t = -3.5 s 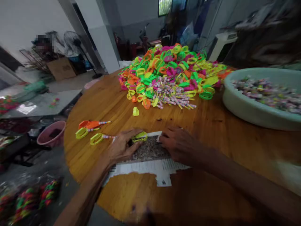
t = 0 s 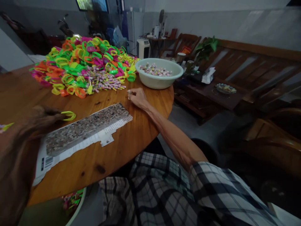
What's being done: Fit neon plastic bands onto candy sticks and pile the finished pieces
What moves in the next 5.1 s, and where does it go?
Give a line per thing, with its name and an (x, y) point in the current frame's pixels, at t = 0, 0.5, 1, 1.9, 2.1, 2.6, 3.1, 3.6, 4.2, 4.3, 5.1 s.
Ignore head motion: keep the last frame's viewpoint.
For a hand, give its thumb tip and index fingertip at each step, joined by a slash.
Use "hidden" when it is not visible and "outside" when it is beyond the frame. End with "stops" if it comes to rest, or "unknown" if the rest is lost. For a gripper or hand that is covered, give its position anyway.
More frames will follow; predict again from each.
yellow plastic band: (69, 116) (67, 118) (80, 118) (88, 120) (88, 120) (90, 120) (92, 122) (22, 127) (8, 137) stops
yellow plastic band: (90, 90) (90, 90) (90, 90) (90, 90) (90, 90) (90, 90) (90, 90) (90, 90) (90, 89) (91, 90) (96, 92)
pink patterned candy stick: (129, 94) (127, 96) (126, 99) (97, 119) (97, 119) (99, 119) (99, 121) (44, 125) (27, 124) stops
left hand: (71, 112)/(63, 115) (73, 115)/(72, 118) (79, 117)/(80, 122) (86, 116)/(83, 122) (86, 117)/(84, 123) (85, 117)/(83, 123) (85, 119)/(85, 124) (27, 116)/(27, 119) (94, 91)/(89, 93) (95, 93)/(89, 95) (97, 89)/(96, 96)
right hand: (130, 95)/(130, 98) (128, 98)/(128, 100) (126, 101)/(126, 102) (99, 118)/(100, 120) (98, 119)/(101, 121) (101, 120)/(101, 122) (101, 122)/(101, 125) (112, 95)/(116, 95) (118, 92)/(116, 94) (116, 91)/(115, 92) (99, 97)/(96, 95)

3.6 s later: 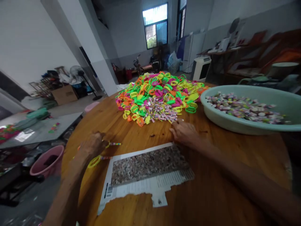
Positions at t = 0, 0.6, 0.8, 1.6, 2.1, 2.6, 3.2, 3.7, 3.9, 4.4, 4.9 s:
yellow plastic band: (105, 144) (98, 150) stops
yellow plastic band: (148, 119) (149, 118) (151, 119) (157, 128) (157, 127) (145, 148) (144, 151) (143, 153) (143, 154) (143, 152) (142, 151)
pink patterned candy stick: (115, 144) (108, 142) stops
pink patterned candy stick: hidden (173, 120) (172, 120) hidden hidden (155, 142) (153, 153) (154, 153) (154, 153) (152, 154) (151, 153)
left hand: (110, 139)/(109, 140) (152, 120)/(147, 121) (153, 122)/(148, 124) (159, 127)/(155, 131) (158, 127)/(155, 130) (144, 151)/(145, 150) (145, 156)/(148, 154) (146, 157)/(149, 158) stops
right hand: (170, 130)/(173, 129) (175, 125)/(172, 126) (173, 125)/(171, 125) (160, 136)/(156, 130) (161, 135)/(162, 137) (158, 146)/(162, 150) (156, 157)/(157, 159) (157, 159)/(157, 160) (159, 159)/(156, 159) (159, 160)/(156, 162) (156, 159)/(152, 160)

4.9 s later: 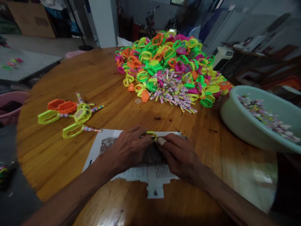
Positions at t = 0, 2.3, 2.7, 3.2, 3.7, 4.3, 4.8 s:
yellow plastic band: (151, 136) (95, 119) stops
orange plastic band: (145, 96) hidden (154, 129) (159, 135) (160, 136) (161, 135) (159, 134)
pink patterned candy stick: (161, 141) hidden (112, 116) stops
pink patterned candy stick: hidden (169, 120) (168, 118) (166, 136) (165, 140) stops
right hand: (163, 148)/(156, 147) (173, 124)/(170, 125) (172, 122)/(170, 123) (171, 144)/(167, 144) (170, 146)/(167, 147) (171, 147)/(168, 149) (172, 151)/(166, 150)

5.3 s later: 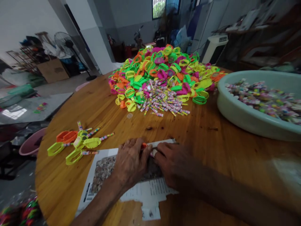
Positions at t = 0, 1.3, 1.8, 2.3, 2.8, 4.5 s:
orange plastic band: (143, 146) (90, 133) stops
yellow plastic band: (131, 107) (132, 117) (135, 156) (136, 155) (139, 150) hidden
pink patterned candy stick: (153, 153) hidden (99, 139) stops
pink patterned candy stick: hidden (163, 152) (152, 156) (148, 155) (150, 152) (114, 133)
left hand: (149, 146)/(144, 150) (130, 121)/(127, 123) (131, 162)/(136, 155) (132, 161)/(141, 147) (145, 151)/(141, 152) (128, 105)/(129, 103)
right hand: (162, 166)/(158, 164) (172, 168)/(167, 165) (161, 166)/(158, 165) (152, 161)/(152, 162) (153, 161)/(153, 164) (142, 125)/(141, 128)

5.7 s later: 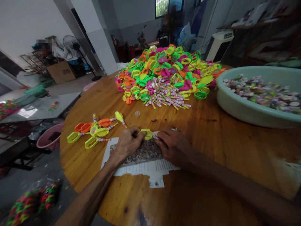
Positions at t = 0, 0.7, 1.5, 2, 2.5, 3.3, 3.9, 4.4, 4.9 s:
yellow plastic band: (146, 134) (145, 132) (133, 128) hidden hidden (101, 126) stops
orange plastic band: (129, 100) (129, 100) (129, 100) (128, 100) (133, 108) (142, 134) stops
pink patterned candy stick: (156, 135) (156, 137) (142, 139) hidden hidden (114, 124) stops
pink patterned candy stick: hidden hidden hidden hidden (153, 109) (155, 138) (151, 140) stops
left hand: (144, 132)/(141, 137) (150, 133)/(148, 129) (136, 129)/(136, 133) (129, 98)/(125, 102) (132, 106)/(129, 99) (143, 133)/(142, 133) (143, 133)/(141, 135) (147, 135)/(144, 136) (148, 135)/(143, 139)
right hand: (158, 139)/(157, 141) (157, 142)/(158, 146) (151, 140)/(151, 144) (151, 124)/(152, 127) (155, 114)/(155, 113) (159, 142)/(158, 144) (154, 143)/(155, 146) (155, 145)/(154, 147) (157, 148)/(153, 148)

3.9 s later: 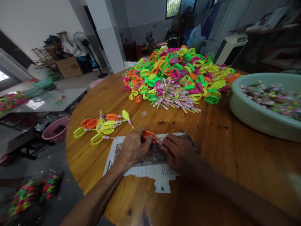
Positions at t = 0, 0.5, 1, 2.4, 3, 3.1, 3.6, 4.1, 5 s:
orange plastic band: (150, 136) (150, 136) (151, 136) (122, 126) stops
orange plastic band: (139, 99) (139, 99) (139, 99) (138, 107) (144, 112) (151, 115) (163, 134) (162, 141) (159, 138)
pink patterned candy stick: (159, 142) (160, 142) (159, 143) (132, 130) stops
pink patterned candy stick: hidden hidden hidden hidden (173, 122) (174, 124) (172, 136) (168, 137) (165, 139)
left hand: (151, 135)/(148, 136) (155, 137)/(151, 137) (156, 137)/(150, 140) (137, 105)/(134, 110) (143, 111)/(145, 112) (148, 114)/(150, 113) (156, 132)/(165, 128) (159, 145)/(164, 140) (158, 142)/(162, 133)
right hand: (162, 145)/(162, 149) (163, 148)/(161, 150) (165, 151)/(160, 150) unknown

